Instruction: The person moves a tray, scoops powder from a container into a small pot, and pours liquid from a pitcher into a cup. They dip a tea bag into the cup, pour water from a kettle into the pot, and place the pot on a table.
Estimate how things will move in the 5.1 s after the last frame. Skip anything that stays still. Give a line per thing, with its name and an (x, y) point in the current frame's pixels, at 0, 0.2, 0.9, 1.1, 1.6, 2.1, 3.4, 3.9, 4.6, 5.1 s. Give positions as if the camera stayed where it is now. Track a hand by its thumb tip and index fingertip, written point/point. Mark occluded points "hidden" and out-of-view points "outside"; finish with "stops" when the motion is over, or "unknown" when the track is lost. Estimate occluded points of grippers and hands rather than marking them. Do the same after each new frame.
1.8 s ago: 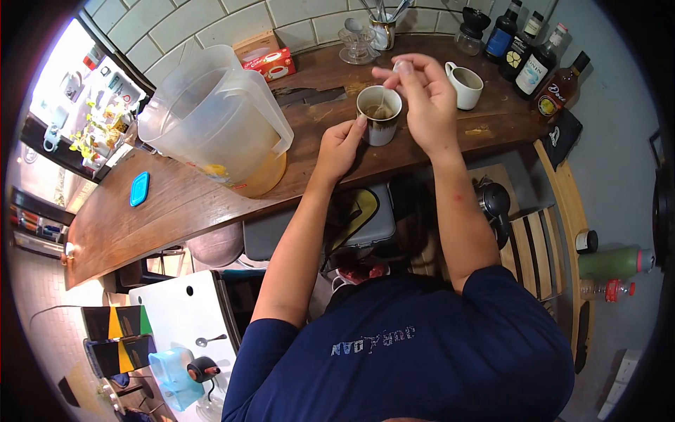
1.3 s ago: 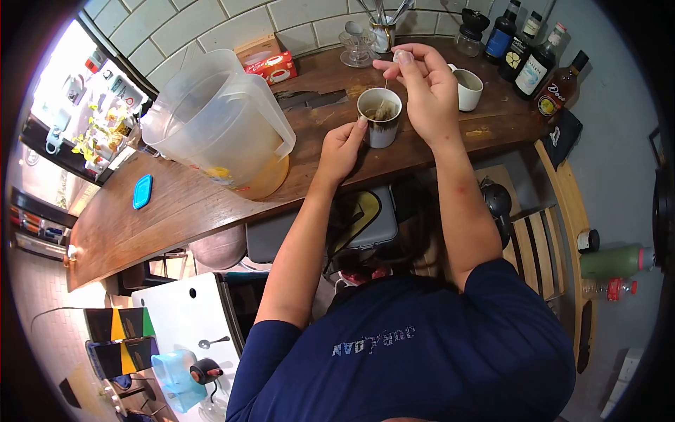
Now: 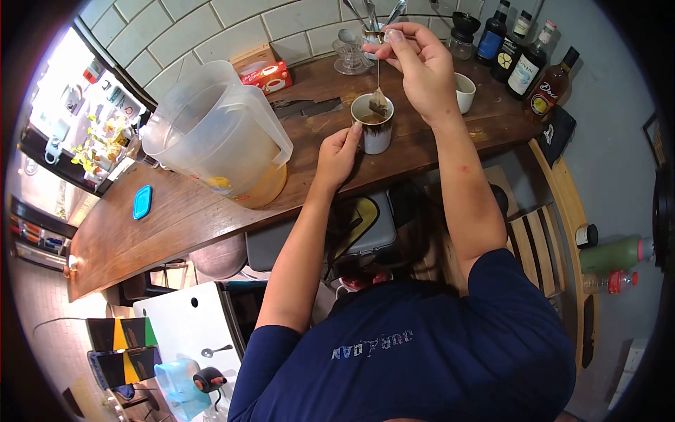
tea bag with string and tag: (378, 102) (379, 101) (379, 107) (379, 98) (452, 65) (459, 85) hidden hidden hidden hidden
steel electric kettle with black lid: (499, 203) (499, 203) (499, 203) (499, 203) (499, 203) (499, 203) (494, 205) (489, 208) stops
right hand: (395, 31)/(383, 28) (396, 34)/(383, 30) (395, 43)/(383, 40) (404, 30)/(393, 27) (477, 1)/(467, 3) (481, 56)/(476, 56) (496, 218)/(511, 191) (499, 230)/(500, 194) (500, 232)/(506, 198) (498, 228)/(517, 215)

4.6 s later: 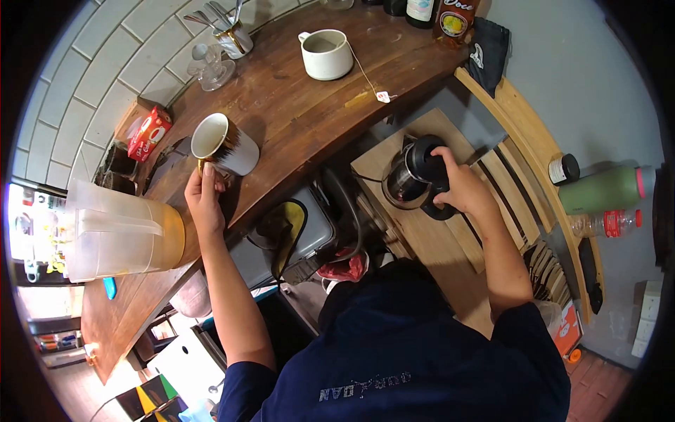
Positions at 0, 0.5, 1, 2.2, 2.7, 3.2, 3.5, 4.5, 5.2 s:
black pot lid with wooden knob: (217, 415) (217, 415) (217, 415) (217, 415) (217, 415) (217, 415) (217, 415) outside (256, 418)
left hand: (208, 163)/(218, 172) (209, 163)/(218, 166) (208, 164)/(216, 168) (176, 297)/(184, 297) (177, 326)/(185, 324) (221, 411)/(226, 408) outside outside (251, 419)/outside
right hand: (441, 199)/(437, 156) (438, 195)/(459, 172) (444, 204)/(465, 196) (360, 198)/(362, 194) (280, 251)/(277, 249) (242, 305)/(243, 302) (223, 380)/(221, 377) (217, 388)/(210, 383) (213, 376)/(206, 373)

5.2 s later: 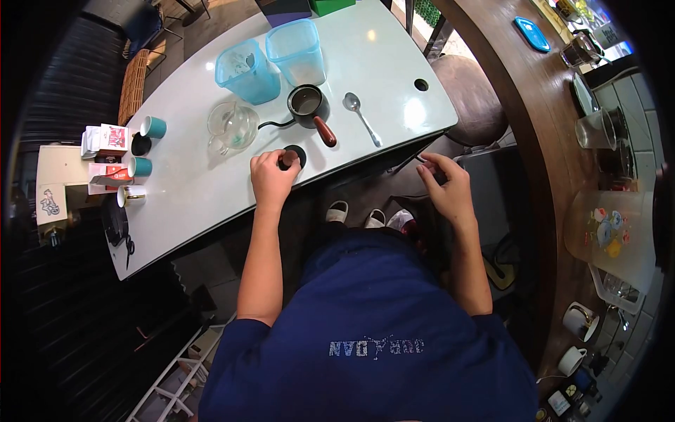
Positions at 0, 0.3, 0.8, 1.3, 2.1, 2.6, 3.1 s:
steel electric kettle with black lid: (482, 368) (482, 368) (482, 368) (482, 368) (484, 365) (488, 379) (487, 390)
small black gooseneck pot with wooden handle: (308, 107) (308, 107) (317, 109) (376, 168) (489, 309) (497, 306) (506, 328)
left hand: (295, 158)/(284, 152) (318, 128)/(319, 139) (331, 134)/(333, 142) (353, 209)/(353, 213) (472, 342)/(465, 342) (484, 331)/(475, 331) (494, 335)/(486, 326)
right hand: (423, 166)/(427, 153) (437, 172)/(441, 159) (452, 210)/(460, 200) (446, 305)/(455, 303) (469, 385)/(467, 382) (472, 405)/(472, 402) outside/(491, 420)

